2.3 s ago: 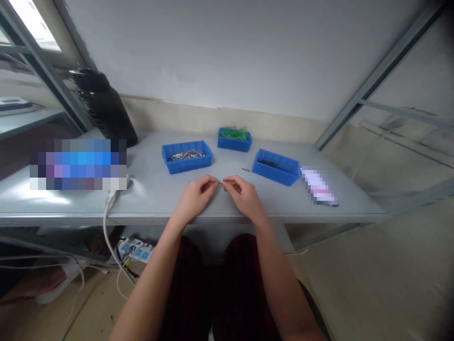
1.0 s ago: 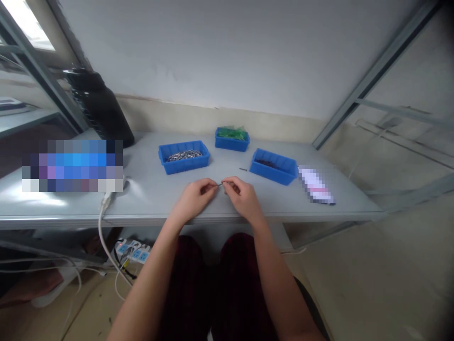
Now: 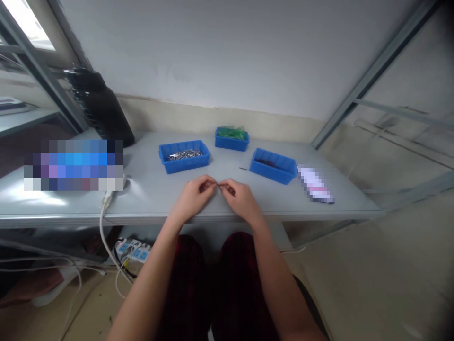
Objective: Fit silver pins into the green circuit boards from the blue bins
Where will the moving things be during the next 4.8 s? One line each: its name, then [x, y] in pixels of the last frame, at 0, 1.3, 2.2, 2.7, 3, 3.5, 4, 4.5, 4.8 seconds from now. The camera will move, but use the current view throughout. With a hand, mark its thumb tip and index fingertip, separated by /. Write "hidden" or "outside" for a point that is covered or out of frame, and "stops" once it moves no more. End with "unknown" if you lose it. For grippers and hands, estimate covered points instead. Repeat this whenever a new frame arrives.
thin dark pin: [219, 184] [219, 182] [216, 185] [267, 161] hidden hidden hidden hidden hidden
thin dark pin: [243, 169] [243, 169] [243, 169] [243, 169] [244, 170] [233, 177] [219, 186] [219, 185] [220, 183]
right hand: [223, 189]/[217, 189] [223, 186]/[219, 185] [219, 191]/[215, 191] [271, 162]/[268, 161] [246, 170]/[243, 169] [244, 173]/[241, 174] [222, 186]/[218, 187] stops

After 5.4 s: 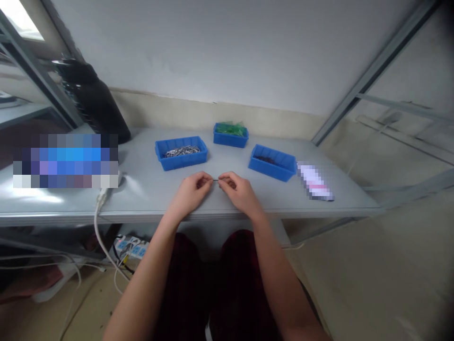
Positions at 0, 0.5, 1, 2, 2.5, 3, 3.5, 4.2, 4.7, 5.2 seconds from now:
left hand: [211, 182]/[213, 185] [212, 183]/[215, 187] [214, 185]/[216, 189] [215, 186]/[217, 190] [211, 186]/[213, 189] [217, 189]/[217, 195] [214, 186]/[216, 191] [213, 184]/[214, 189] stops
right hand: [219, 182]/[217, 181] [222, 181]/[219, 178] [221, 181]/[218, 179] [214, 190]/[214, 194] [222, 182]/[217, 182] [220, 184]/[215, 183] [220, 183]/[218, 182] [214, 191]/[212, 193] [218, 186]/[216, 186] [220, 185]/[218, 185]

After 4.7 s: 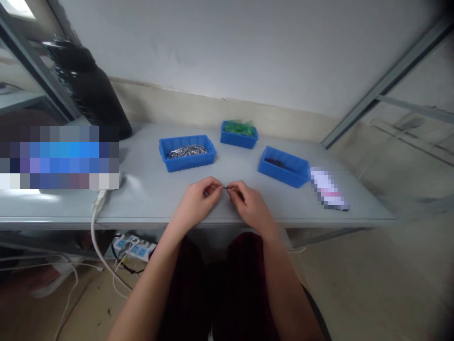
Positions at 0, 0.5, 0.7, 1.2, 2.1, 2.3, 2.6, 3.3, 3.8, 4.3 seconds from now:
thin dark pin: [226, 188] [227, 188] [229, 188] [230, 190] [227, 188] [228, 185] [278, 162] hidden hidden hidden
blue plastic bin: [238, 136] [238, 136] [238, 136] [238, 136] [238, 136] [238, 136] [238, 136] [239, 138] [244, 137] [240, 145]
bunch of small green packets: [239, 128] [239, 128] [239, 128] [239, 128] [239, 128] [239, 128] [239, 128] [239, 129] [245, 136] [244, 181]
left hand: [222, 189]/[224, 193] [222, 190]/[224, 193] [223, 193]/[226, 196] [227, 195]/[228, 200] [223, 189]/[225, 192] [224, 187]/[225, 184] [226, 187]/[225, 184] [220, 186]/[222, 184] [223, 187]/[223, 183] [226, 192]/[227, 184]
right hand: [229, 192]/[227, 192] [231, 191]/[228, 190] [234, 189]/[230, 187] [233, 190]/[229, 189] [230, 192]/[227, 190] [235, 190]/[232, 190] [283, 164]/[282, 165] [253, 137]/[255, 140] [262, 133]/[262, 133] [262, 149]/[264, 147]

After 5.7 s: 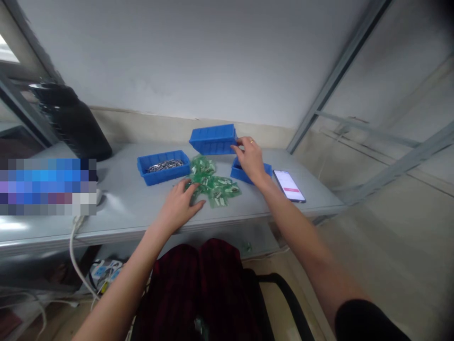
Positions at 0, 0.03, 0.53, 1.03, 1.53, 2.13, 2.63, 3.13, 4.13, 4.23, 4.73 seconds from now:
blue plastic bin: [214, 140] [213, 139] [215, 146] [212, 154] stops
bunch of small green packets: [212, 184] [212, 184] [212, 184] [212, 184] [212, 184] [203, 181] [205, 181] [206, 178] stops
small green packet: [201, 327] [201, 327] [201, 327] [201, 333] [200, 263] hidden hidden hidden hidden hidden hidden
left hand: [203, 199]/[199, 185] [203, 199]/[199, 185] [203, 199]/[200, 187] [202, 200]/[199, 188] [201, 199]/[199, 187] [201, 195]/[201, 176] [206, 193]/[203, 175] [201, 190]/[205, 185] [202, 169]/[203, 166] [204, 173]/[203, 165] [200, 171]/[197, 172]
right hand: [233, 146]/[233, 145] [233, 145]/[232, 144] [229, 146]/[230, 149] [190, 327]/[187, 303] [200, 275]/[190, 264] [204, 174]/[204, 165] [205, 178]/[205, 165] [215, 188]/[211, 179] [210, 170]/[207, 164] [211, 168]/[209, 163] [209, 169]/[207, 167]

